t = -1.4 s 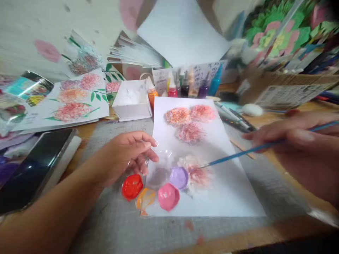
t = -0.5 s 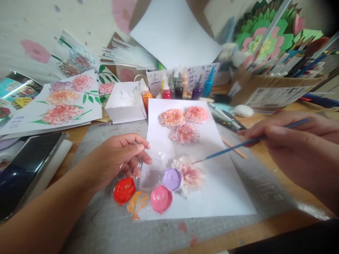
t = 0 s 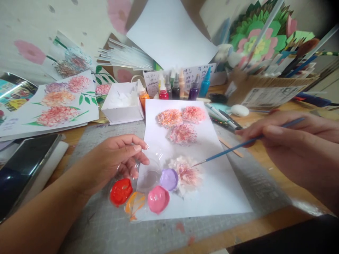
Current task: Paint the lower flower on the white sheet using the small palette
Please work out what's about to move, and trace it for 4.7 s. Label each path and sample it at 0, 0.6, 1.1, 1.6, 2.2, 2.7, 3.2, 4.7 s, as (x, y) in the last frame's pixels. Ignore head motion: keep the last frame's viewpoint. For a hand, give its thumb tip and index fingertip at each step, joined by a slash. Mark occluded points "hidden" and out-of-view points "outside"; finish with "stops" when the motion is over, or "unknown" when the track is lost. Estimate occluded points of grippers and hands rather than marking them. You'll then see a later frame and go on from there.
thin blue paintbrush: (248, 143) (251, 142) (250, 140) (250, 140) (254, 143) (243, 152) (261, 146) (249, 148)
right hand: (263, 132)/(262, 136) (267, 131)/(265, 133) (265, 129)/(263, 131) (265, 129)/(266, 134) (276, 132)/(273, 134) (257, 141)/(247, 143) (278, 127)/(273, 131) (265, 133)/(262, 137)

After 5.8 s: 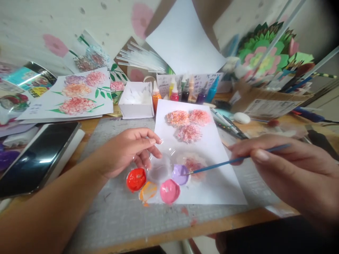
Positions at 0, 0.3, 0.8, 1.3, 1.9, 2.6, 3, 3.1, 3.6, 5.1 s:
thin blue paintbrush: (238, 159) (258, 156) (249, 156) (251, 155) (251, 156) (254, 154) (250, 155) (255, 152) (244, 154) (242, 152)
clear plastic paint palette: (158, 172) (157, 171) (157, 169) (157, 169) (155, 168) (154, 167) (155, 168) (154, 168) (154, 167) (154, 163)
left hand: (157, 141)/(158, 145) (158, 140)/(159, 144) (157, 140)/(157, 144) (157, 140)/(156, 143) (156, 141)/(155, 143) (157, 141)/(154, 142) (158, 141)/(155, 143) (157, 141)/(155, 142) (156, 139)/(154, 141) (153, 136)/(154, 139)
right hand: (253, 152)/(248, 155) (280, 140)/(276, 145) (267, 142)/(263, 147) (266, 141)/(261, 146) (268, 140)/(263, 146) (274, 139)/(270, 146) (268, 141)/(262, 146) (269, 139)/(266, 144) (259, 140)/(256, 146) (254, 150)/(246, 148)

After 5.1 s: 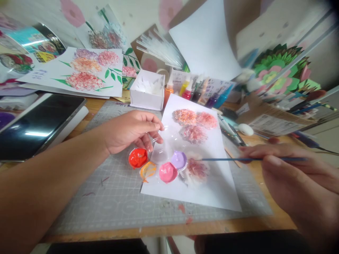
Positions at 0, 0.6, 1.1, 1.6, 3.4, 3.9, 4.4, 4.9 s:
thin blue paintbrush: (251, 159) (250, 160) (255, 159) (252, 159) (243, 147) (234, 158) (247, 148) (247, 148)
right hand: (264, 159)/(257, 156) (261, 159)/(252, 156) (272, 162)/(264, 159) (265, 154)/(259, 153) (258, 145)/(250, 142) (263, 144)/(255, 146) (259, 145)/(255, 144) (263, 145)/(259, 144)

